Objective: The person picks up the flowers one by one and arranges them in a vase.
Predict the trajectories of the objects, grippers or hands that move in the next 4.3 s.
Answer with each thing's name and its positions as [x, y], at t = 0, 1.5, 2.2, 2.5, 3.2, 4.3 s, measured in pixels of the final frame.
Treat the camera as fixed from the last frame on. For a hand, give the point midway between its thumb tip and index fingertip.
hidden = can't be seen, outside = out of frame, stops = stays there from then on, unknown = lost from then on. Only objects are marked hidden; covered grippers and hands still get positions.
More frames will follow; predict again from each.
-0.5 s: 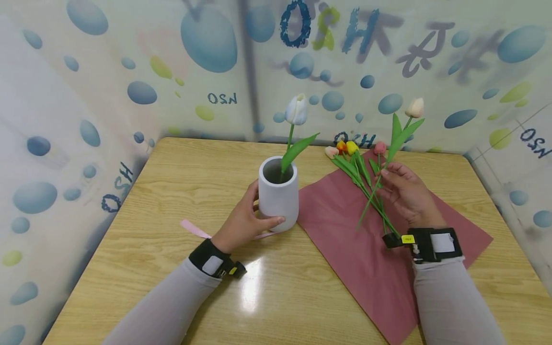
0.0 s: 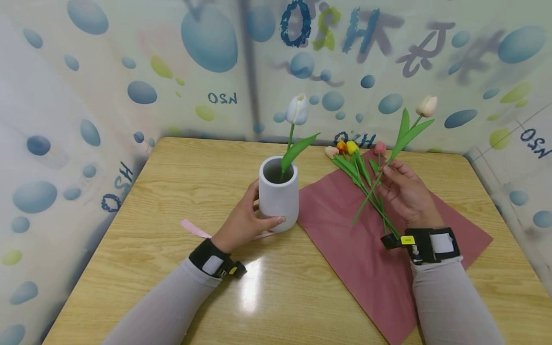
cream tulip: [398, 148] [363, 113] [339, 120] [327, 124] [311, 130] [290, 160]
right hand: [382, 167] [332, 132] [307, 143] [298, 150] [290, 157] [311, 158]

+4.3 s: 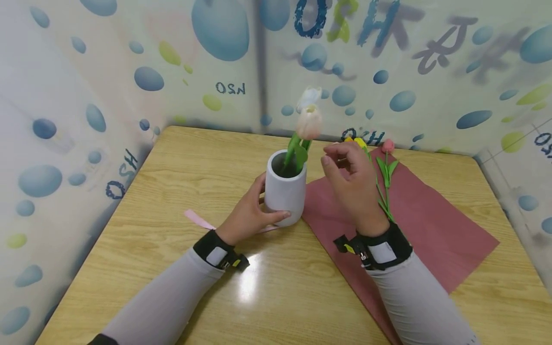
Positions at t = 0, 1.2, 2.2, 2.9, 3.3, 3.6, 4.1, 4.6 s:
orange-yellow tulip: [364, 169] [364, 169] [364, 169] [366, 169] [369, 170] [373, 170] [370, 164] [413, 132]
right hand: [322, 154] [390, 160] [364, 190] [367, 192] [374, 188] [377, 179] [388, 176] [398, 155]

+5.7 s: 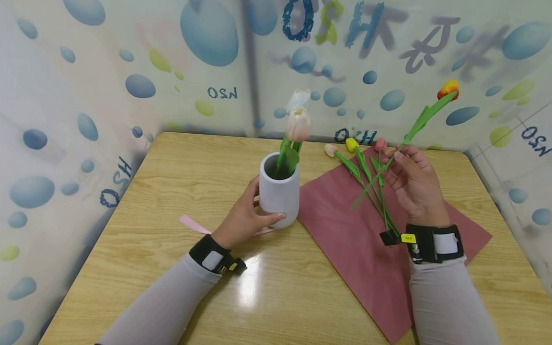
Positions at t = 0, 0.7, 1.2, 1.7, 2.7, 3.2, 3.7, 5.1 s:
orange-yellow tulip: [411, 135] [399, 143] [391, 124] [358, 121] [306, 132] [300, 152] [302, 154] [270, 167]
right hand: [392, 153] [380, 148] [367, 134] [322, 144] [291, 153] [289, 152] [296, 157] [347, 152]

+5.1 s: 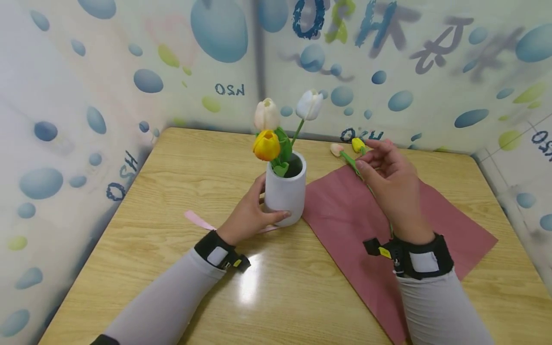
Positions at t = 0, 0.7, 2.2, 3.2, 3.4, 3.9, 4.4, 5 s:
deep pink tulip: [388, 178] [388, 178] [389, 178] [395, 169] [399, 161] [414, 154] [422, 152] [428, 149]
right hand: [356, 152] [393, 158] [381, 194] [389, 178] [391, 172] [399, 167] [401, 163] [406, 155]

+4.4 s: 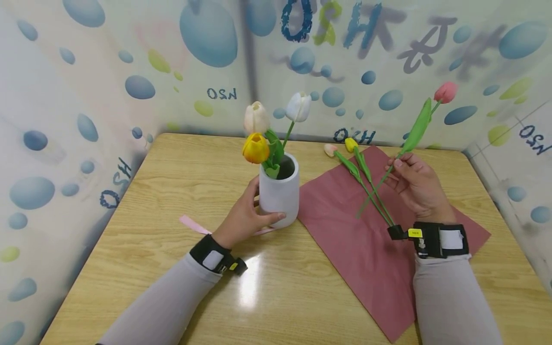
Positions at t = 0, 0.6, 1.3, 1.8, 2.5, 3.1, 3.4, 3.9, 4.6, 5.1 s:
deep pink tulip: [407, 148] [412, 144] [400, 139] [386, 117] [332, 122] [300, 125] [284, 140] [286, 166] [287, 170] [285, 171]
right hand: [392, 161] [396, 153] [383, 144] [361, 123] [301, 146] [281, 156] [277, 158] [273, 163] [285, 165] [341, 162]

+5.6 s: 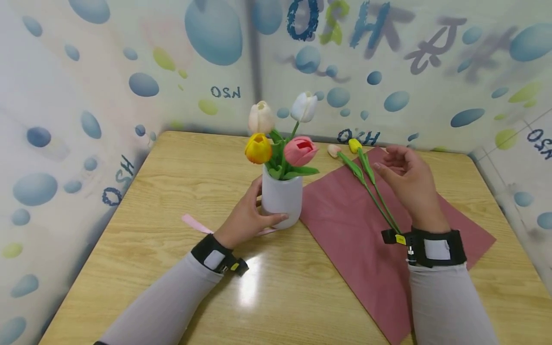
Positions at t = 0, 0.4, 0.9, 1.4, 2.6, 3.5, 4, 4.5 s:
pale blush tulip: [358, 172] [358, 172] [358, 172] [358, 172] [359, 175] [371, 154] [402, 137] [417, 138]
right hand: [375, 157] [366, 169] [362, 182] [360, 185] [361, 186] [371, 164] [386, 154] [393, 149]

